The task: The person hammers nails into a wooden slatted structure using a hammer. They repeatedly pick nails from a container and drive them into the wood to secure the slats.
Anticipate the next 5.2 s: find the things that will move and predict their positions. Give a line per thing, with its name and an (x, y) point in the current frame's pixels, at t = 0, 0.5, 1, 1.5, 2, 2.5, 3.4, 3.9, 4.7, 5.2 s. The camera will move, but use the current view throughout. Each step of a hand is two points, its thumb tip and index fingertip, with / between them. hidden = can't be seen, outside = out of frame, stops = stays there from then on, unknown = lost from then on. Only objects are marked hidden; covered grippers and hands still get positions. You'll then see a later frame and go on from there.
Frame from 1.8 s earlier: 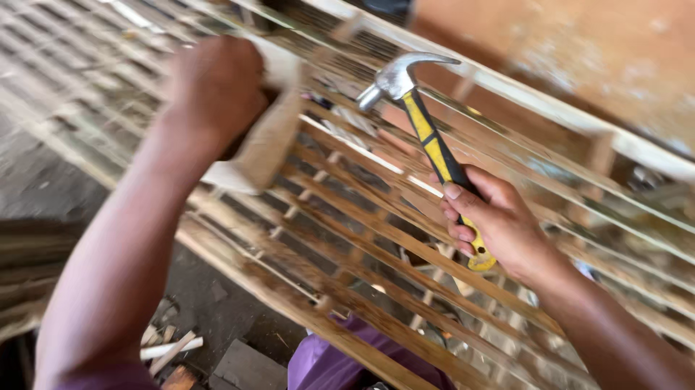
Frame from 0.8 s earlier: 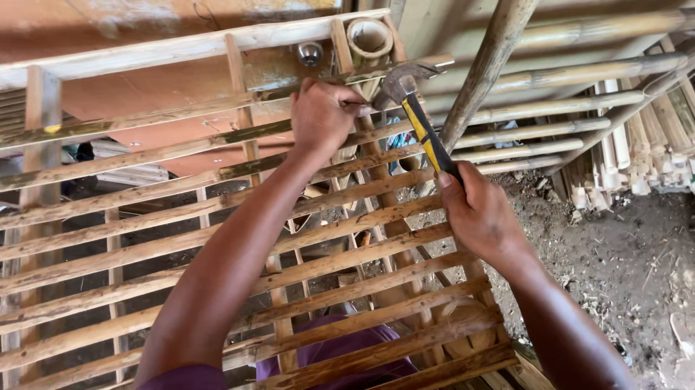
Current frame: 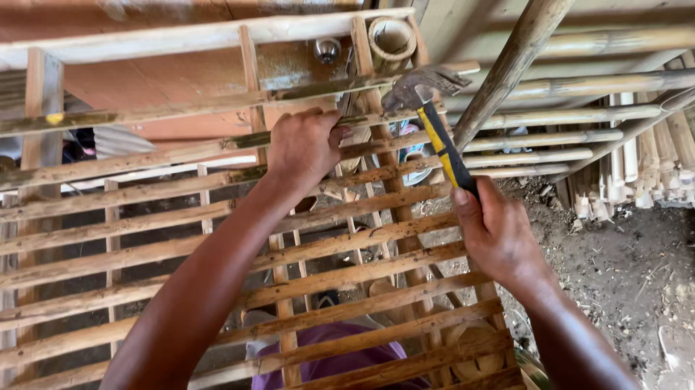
claw hammer with yellow and black handle: (440, 143) (444, 126) (441, 119) (114, 206) outside outside (351, 169) (349, 170) (496, 145) (336, 148)
left hand: (334, 132)/(333, 133) (335, 126)/(340, 126) (339, 119)/(336, 125) outside outside outside (283, 143)/(283, 141) (275, 149)/(277, 139) (256, 151)/(265, 148) (263, 133)/(270, 138)
right hand: (471, 200)/(468, 210) (462, 172)/(469, 186) (462, 176)/(466, 191) (178, 244)/(192, 264) outside (17, 321)/(55, 330) (379, 219)/(389, 237) (381, 219)/(392, 236) (453, 156)/(411, 174) (378, 181)/(387, 187)

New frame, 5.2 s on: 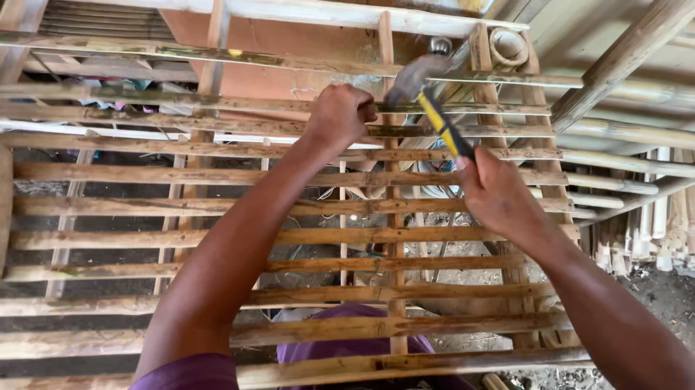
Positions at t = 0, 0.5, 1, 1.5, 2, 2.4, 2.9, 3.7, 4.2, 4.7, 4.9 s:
claw hammer with yellow and black handle: (443, 128) (249, 138) (179, 176) (217, 177) (322, 143) (324, 129) (336, 147) (427, 86) (317, 115) (173, 138) (105, 153)
left hand: (367, 109)/(371, 114) (82, 137)/(90, 126) (50, 226)/(60, 230) outside (252, 110)/(256, 103) (260, 114)/(260, 110) (248, 129)/(252, 116) (233, 121)/(239, 115) (233, 124)/(240, 120) outside outside
right hand: (478, 160)/(481, 169) (283, 174)/(282, 195) (208, 202)/(215, 224) (245, 202)/(242, 223) (341, 179)/(352, 189) (343, 168)/(352, 185) (350, 186)/(350, 197) (386, 145)/(372, 160) (331, 157)/(342, 169) (205, 167)/(210, 190) (135, 169)/(140, 192)

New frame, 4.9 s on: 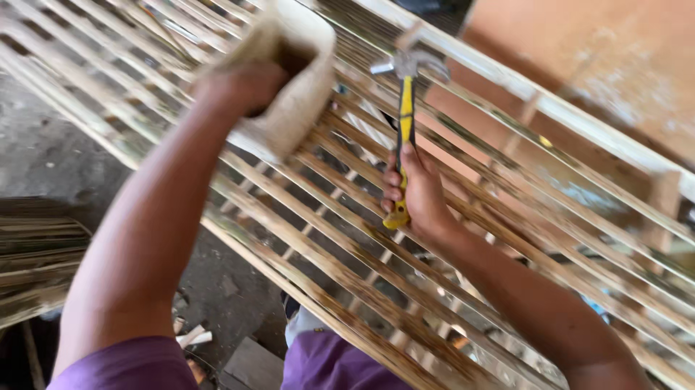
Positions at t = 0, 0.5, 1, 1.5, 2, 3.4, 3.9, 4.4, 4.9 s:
claw hammer with yellow and black handle: (405, 125) (410, 147) (480, 147) (505, 164) (498, 156) (449, 120) (405, 131) (407, 134) (425, 132)
cut-open white plastic nail container: (277, 81) (277, 81) (277, 81) (277, 81) (277, 81) (277, 81) (244, 86) (162, 51) (147, 32)
left hand: (272, 84)/(276, 86) (232, 82)/(233, 85) (416, 92)/(411, 96) (455, 119)/(459, 117) (451, 116)/(457, 114) (361, 67)/(355, 81) (251, 103)/(252, 107) (160, 59)/(168, 57) outside
right hand: (415, 146)/(402, 163) (418, 176)/(408, 191) (482, 187)/(470, 199) (510, 202)/(506, 215) (505, 193)/(502, 206) (464, 158)/(451, 177) (413, 161)/(405, 180) (412, 165)/(405, 182) (427, 168)/(419, 181)

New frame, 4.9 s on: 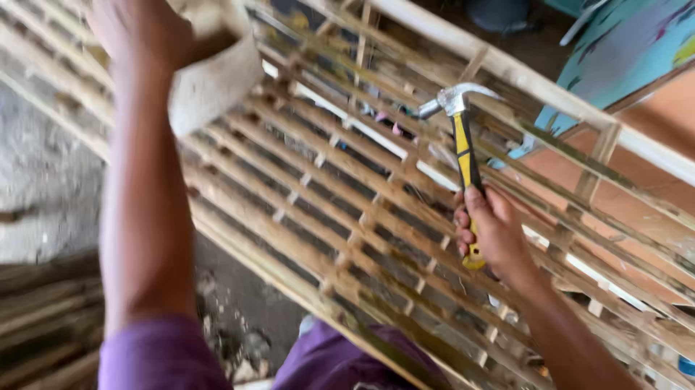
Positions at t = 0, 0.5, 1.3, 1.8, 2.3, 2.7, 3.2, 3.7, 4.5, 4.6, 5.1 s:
claw hammer with yellow and black handle: (465, 157) (489, 177) (504, 203) (508, 173) (503, 170) (354, 143) (365, 141) (400, 134) (414, 124) (388, 119) (390, 134)
cut-open white plastic nail container: (204, 63) (190, 92) (190, 92) (190, 92) (190, 92) (190, 92) (187, 88) (139, 68) stops
left hand: (190, 35)/(193, 29) (446, 130)/(448, 125) (426, 135)/(430, 130) (428, 124)/(440, 122) (424, 121)/(426, 116) (170, 49)/(176, 42) (188, 84)/(184, 85) (334, 93)/(332, 100) (346, 87)/(347, 84) (344, 78)/(348, 79) (323, 92)/(331, 87)
right hand: (467, 192)/(457, 204) (495, 203)/(492, 221) (513, 234)/(507, 244) (510, 204)/(508, 217) (495, 203)/(491, 212) (356, 167)/(353, 184) (352, 168)/(355, 189) (387, 159)/(390, 172) (378, 130)/(384, 143) (372, 140)/(383, 147) (376, 155)/(383, 168)

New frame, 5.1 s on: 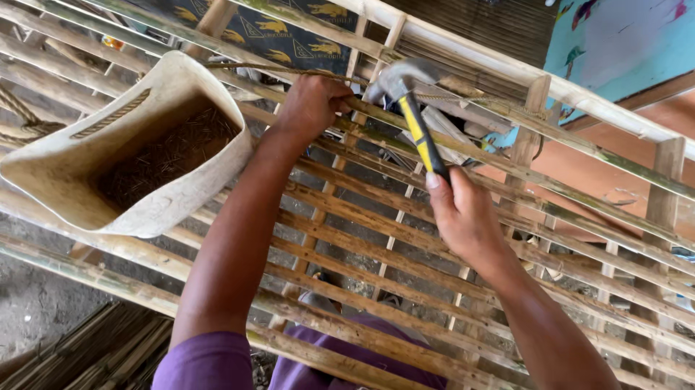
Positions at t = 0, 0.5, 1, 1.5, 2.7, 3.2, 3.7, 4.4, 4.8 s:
claw hammer with yellow and black handle: (420, 135) (509, 102) (466, 165) (534, 202) (625, 255) (670, 335) (681, 362) (681, 362) outside
cut-open white plastic nail container: (136, 149) (136, 149) (136, 149) (344, 157) (431, 171) stops
long bamboo slat with green patches: (445, 82) (445, 82) (445, 82) (445, 82) (445, 82) outside outside (647, 163) (647, 163)
left hand: (345, 104)/(354, 96) (348, 101)/(351, 88) (365, 139)/(367, 138) (398, 178)/(398, 167) (616, 211)/(617, 206) outside outside outside outside
right hand: (434, 184)/(439, 194) (480, 157)/(464, 165) (481, 213)/(476, 227) (551, 256)/(534, 266) (659, 312)/(658, 327) outside outside outside outside

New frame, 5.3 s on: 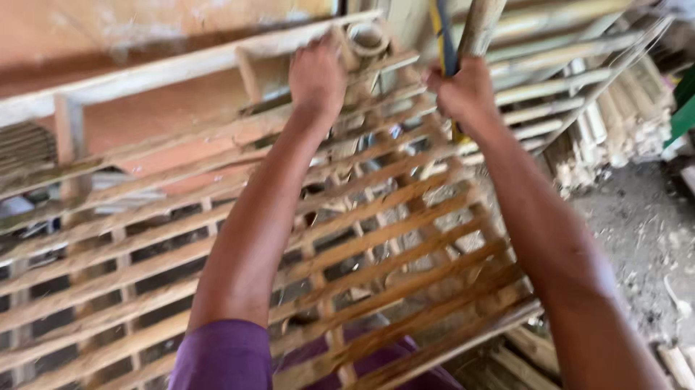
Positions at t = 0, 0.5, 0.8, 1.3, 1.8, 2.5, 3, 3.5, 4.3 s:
claw hammer with yellow and black handle: (445, 46) (434, 33) (431, 34) (465, 34) (462, 69) (492, 52) (484, 49) (387, 123) (8, 283)
long bamboo slat with green patches: (228, 119) (237, 136) (237, 137) (237, 131) (238, 125) (232, 134) (231, 127) (172, 140) (172, 140)
left hand: (334, 62)/(336, 52) (330, 86)/(334, 81) (358, 64)/(365, 61) (414, 60)/(412, 57) (406, 59)/(410, 52) (400, 74)/(405, 71) (404, 73)/(405, 69) (319, 141)/(319, 133) outside
right hand: (426, 80)/(428, 82) (420, 62)/(423, 68) (422, 67)/(424, 72) (482, 59)/(478, 42) (503, 91)/(502, 106) (525, 85)/(517, 99) (519, 64)/(502, 84) (426, 154)/(419, 172) (10, 349)/(51, 353)

